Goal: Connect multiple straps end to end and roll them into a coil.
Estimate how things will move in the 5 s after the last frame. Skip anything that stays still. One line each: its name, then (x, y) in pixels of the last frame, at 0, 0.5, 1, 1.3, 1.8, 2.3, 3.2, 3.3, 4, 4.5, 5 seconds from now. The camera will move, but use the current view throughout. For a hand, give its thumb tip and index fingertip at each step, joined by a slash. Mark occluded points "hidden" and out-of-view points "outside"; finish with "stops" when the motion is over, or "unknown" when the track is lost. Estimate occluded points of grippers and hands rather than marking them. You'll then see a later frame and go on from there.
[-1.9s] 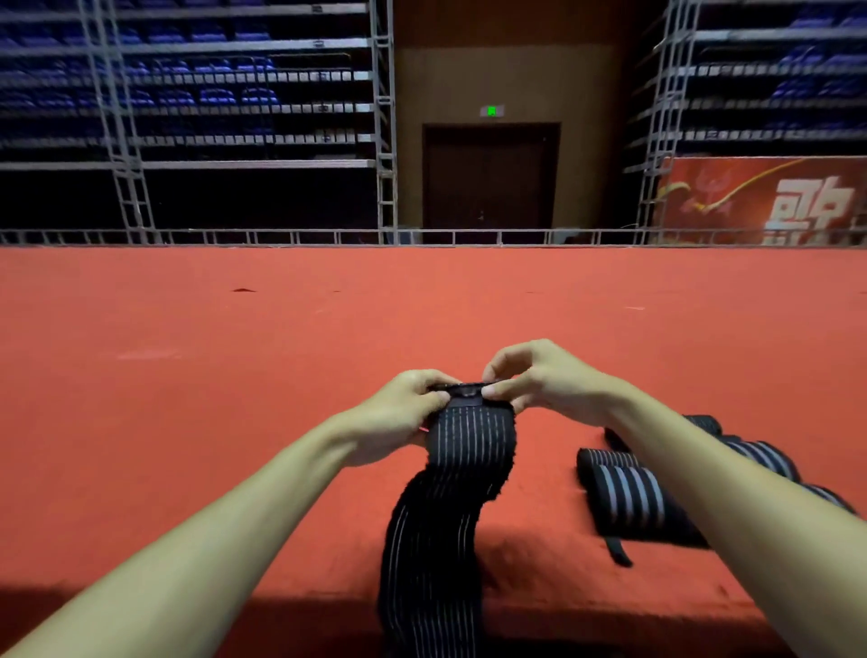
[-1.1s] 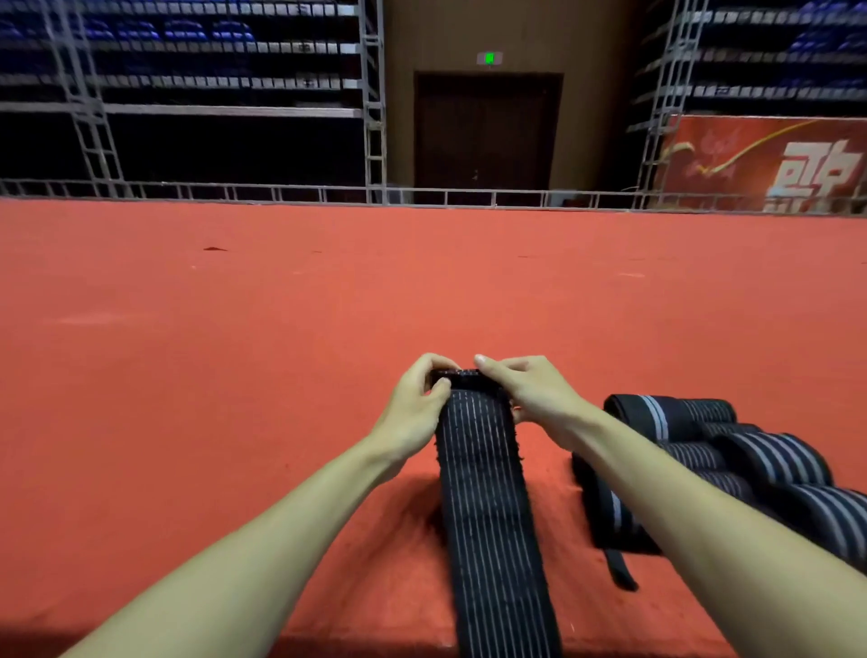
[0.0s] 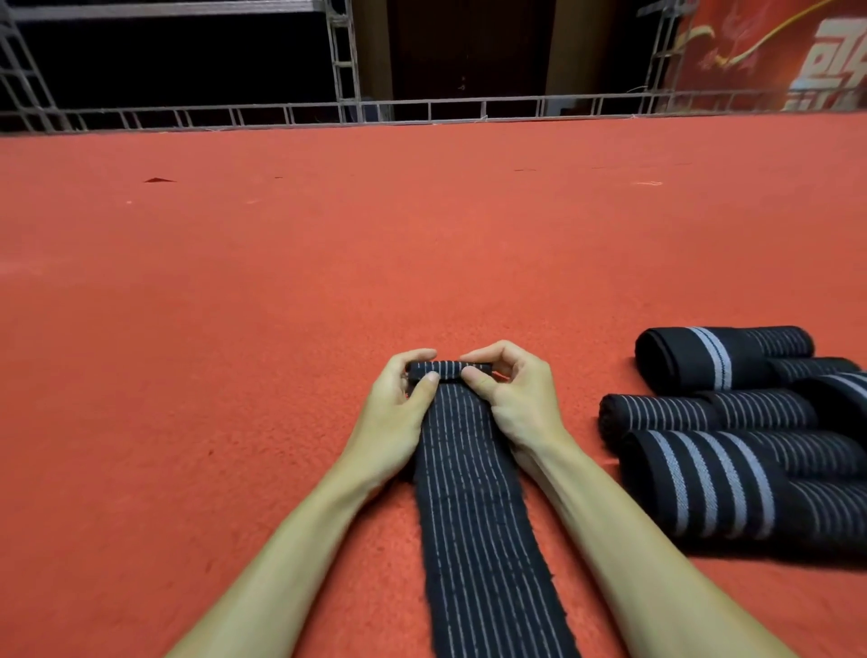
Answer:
black pinstriped strap: (474, 495) (474, 492) (473, 484) (470, 486) (471, 487) (465, 480) (464, 473) (463, 472) (459, 447) (455, 431) (416, 408)
left hand: (435, 372)/(441, 349) (431, 383)/(453, 359) (434, 361)/(446, 366) (433, 381)/(439, 345) (434, 363)/(440, 352) (438, 382)/(433, 333) (448, 389)/(442, 364) (448, 395)/(445, 365) (436, 370)/(433, 358) (445, 397)/(446, 342) (371, 342)/(381, 351)
right hand: (459, 370)/(460, 364) (460, 359)/(457, 362) (458, 374)/(459, 362) (457, 350)/(451, 368) (450, 388)/(452, 370) (453, 359)/(443, 357) (464, 338)/(446, 362) (461, 342)/(449, 364) (460, 372)/(458, 353) (447, 363)/(451, 359) (423, 398)/(432, 375)

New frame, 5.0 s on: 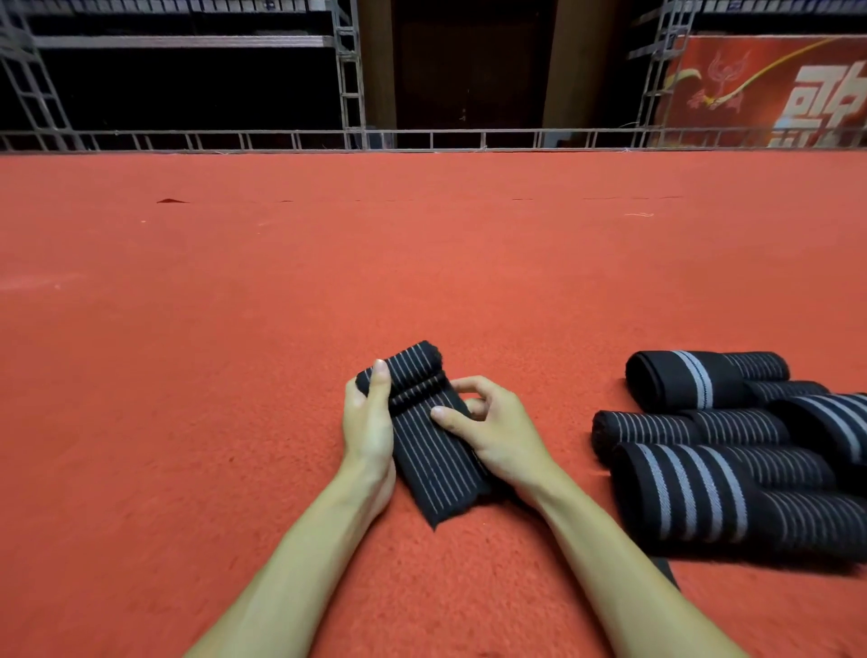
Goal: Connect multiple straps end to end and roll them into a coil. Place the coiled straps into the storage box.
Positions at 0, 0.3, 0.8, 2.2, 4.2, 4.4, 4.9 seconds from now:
black pinstriped strap: (423, 421) (420, 430) (453, 429) (456, 393) (866, 518) outside outside
thin-striped strap roll: (642, 430) (642, 430) (642, 430) (642, 430) outside outside outside
left hand: (382, 359)/(391, 368) (386, 366)/(387, 364) (450, 403)/(442, 353) (450, 407)/(435, 374) (801, 503)/(764, 468) outside outside
right hand: (430, 411)/(438, 391) (430, 443)/(430, 384) (455, 389)/(453, 380) (466, 379)/(477, 374) outside outside outside

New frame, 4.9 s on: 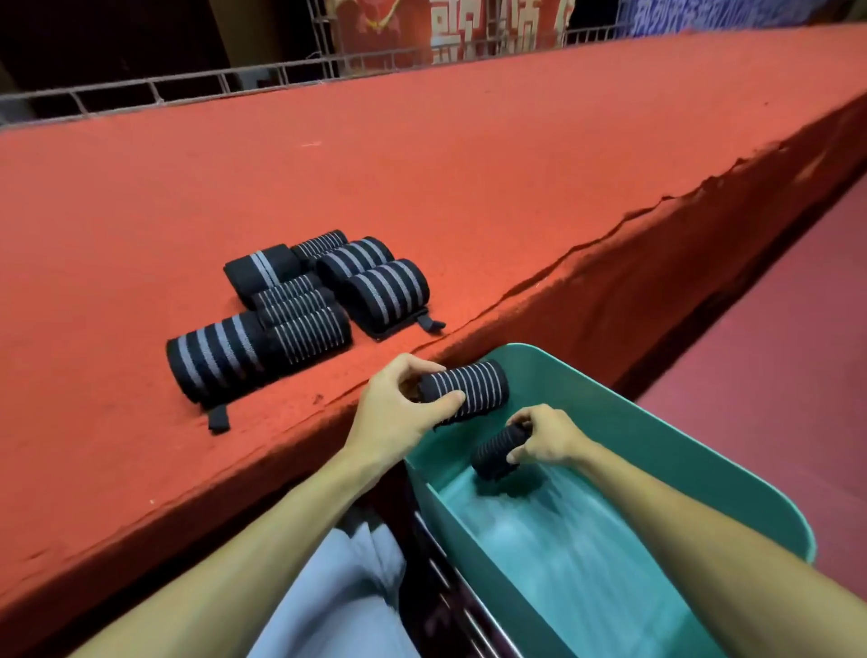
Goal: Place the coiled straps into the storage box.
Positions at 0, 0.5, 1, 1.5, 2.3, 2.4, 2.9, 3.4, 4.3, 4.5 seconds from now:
black pinstriped strap: (465, 389) (472, 410) (481, 402) (547, 468) (527, 479) stops
thin-striped strap roll: (312, 334) (312, 334) (312, 334) (312, 334) (312, 334) (312, 334) (312, 334) (311, 336) (450, 370) (543, 454)
wide-striped strap roll: (219, 355) (219, 355) (219, 355) (219, 355) (219, 355) (219, 355) (219, 355) (236, 353) (394, 364) (444, 368)
left hand: (460, 397)/(444, 377) (467, 419)/(454, 395) (477, 395)/(457, 391) (515, 432)/(513, 422) (475, 394)/(492, 391) (460, 380)/(481, 373) (200, 348)/(210, 328) (248, 371)/(234, 343) unknown
right hand: (505, 462)/(507, 430) (527, 443)/(522, 435) (506, 363)/(483, 367) (549, 461)/(554, 433) (535, 440)/(536, 427) (510, 424)/(508, 414) (311, 318)/(305, 317) (322, 344)/(306, 307) (455, 383)/(462, 347) (549, 464)/(547, 426)

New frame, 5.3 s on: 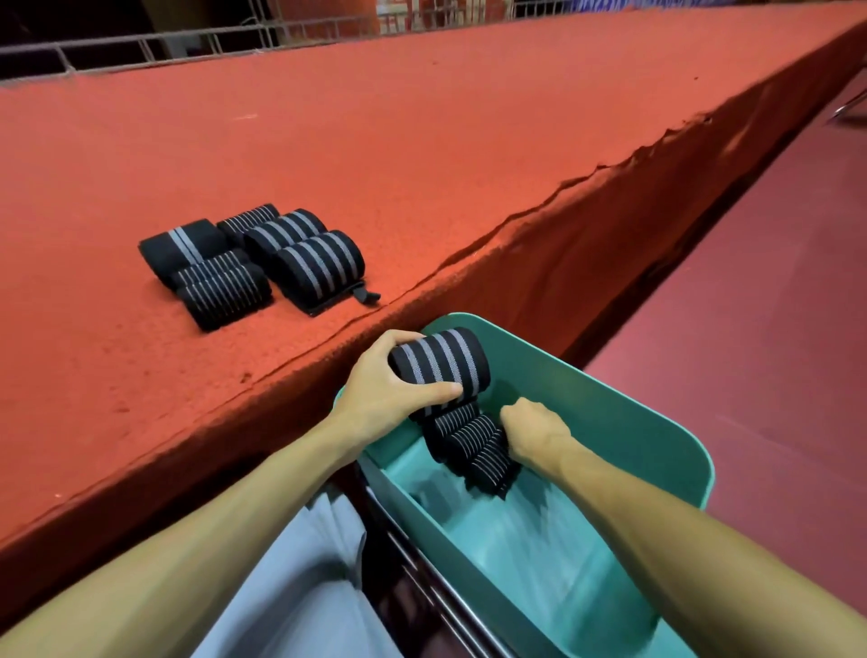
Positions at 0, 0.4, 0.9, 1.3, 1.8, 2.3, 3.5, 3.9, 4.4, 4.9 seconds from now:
wide-striped strap roll: (440, 366) (432, 373) (466, 372) (544, 477) (543, 484) (555, 479) stops
wide-striped strap roll: (320, 266) (320, 266) (320, 266) (320, 266) (320, 266) (320, 266) (321, 274) (316, 273) (415, 280) (427, 448)
thin-striped strap roll: (228, 294) (228, 294) (228, 294) (228, 294) (228, 294) (228, 294) (243, 303) (179, 285) (259, 294) (350, 321)
left hand: (464, 392)/(429, 343) (457, 392)/(418, 349) (500, 395)/(453, 354) (500, 442)/(497, 426) (474, 399)/(478, 393) (371, 325)/(383, 312) (238, 316)/(225, 281) (193, 305)/(161, 284) (273, 309)/(246, 290) (364, 344)/(343, 312)
right hand: (527, 432)/(517, 428) (498, 387)/(498, 392) (493, 382)/(471, 335) (547, 471)/(525, 427) (560, 453)/(545, 444) (411, 350)/(400, 340) (310, 263)/(320, 264) (306, 284)/(330, 248) (405, 289)/(427, 251) (425, 460)/(433, 413)

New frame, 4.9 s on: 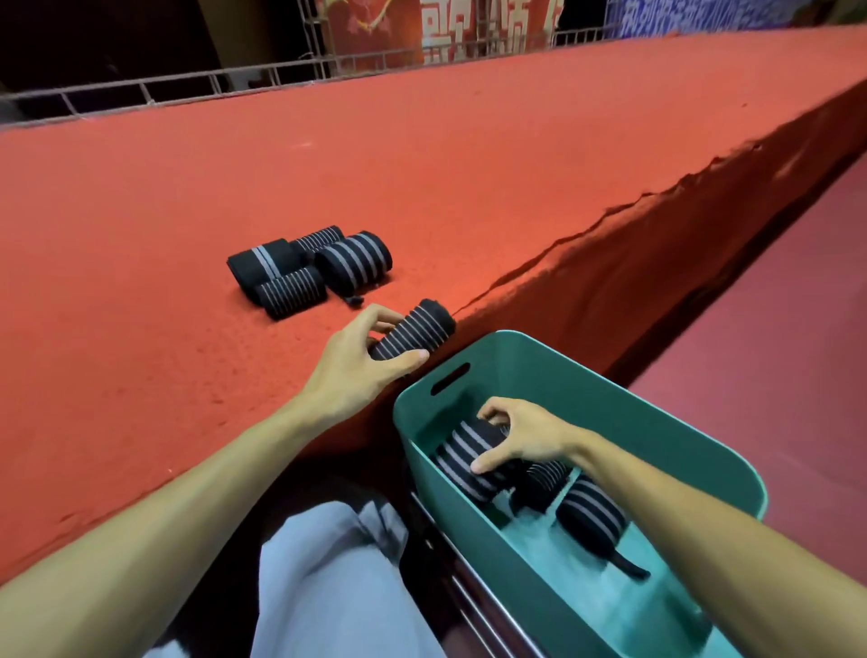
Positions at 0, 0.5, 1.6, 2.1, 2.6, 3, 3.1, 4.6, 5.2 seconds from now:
thin-striped strap roll: (413, 334) (420, 350) (511, 428) (502, 505) stops
wide-striped strap roll: (354, 261) (354, 261) (354, 261) (354, 261) (354, 261) (354, 261) (354, 261) (352, 299) (374, 310)
thin-striped strap roll: (293, 292) (293, 292) (293, 292) (293, 292) (293, 292) (293, 292) (293, 292) (261, 283) (330, 282)
left hand: (427, 355)/(408, 326) (428, 372)/(416, 336) (515, 446)/(503, 418) (457, 394)/(470, 383) (405, 358)/(418, 347) (265, 312)/(279, 292) (254, 311)/(265, 292) (271, 291)/(262, 276) (337, 288)/(329, 280)
right hand: (472, 468)/(479, 425) (439, 473)/(459, 438) (528, 433)/(519, 403) (495, 510)/(515, 492) (487, 382)/(481, 381) (362, 273)/(361, 278) (353, 264)/(353, 272) (340, 301)/(372, 275) (360, 319)/(372, 300)

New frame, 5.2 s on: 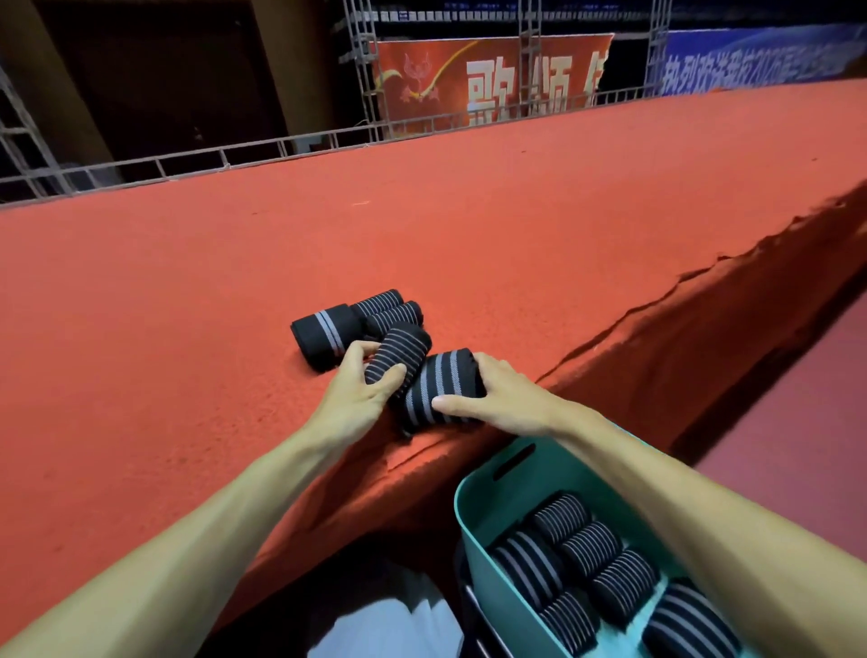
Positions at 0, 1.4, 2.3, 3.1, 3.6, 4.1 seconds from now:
wide-striped strap roll: (442, 388) outside outside outside outside hidden
thin-striped strap roll: (397, 357) (601, 502) (680, 627) outside hidden hidden
left hand: (403, 363)/(395, 354) (597, 509)/(588, 483) (672, 627)/(656, 582) (589, 523)/(597, 508) (347, 387)/(362, 370) (320, 324)/(287, 312)
right hand: (428, 399)/(438, 376) outside (689, 621)/(669, 583) (642, 612)/(639, 598) (431, 367)/(427, 370) (400, 306)/(419, 301)

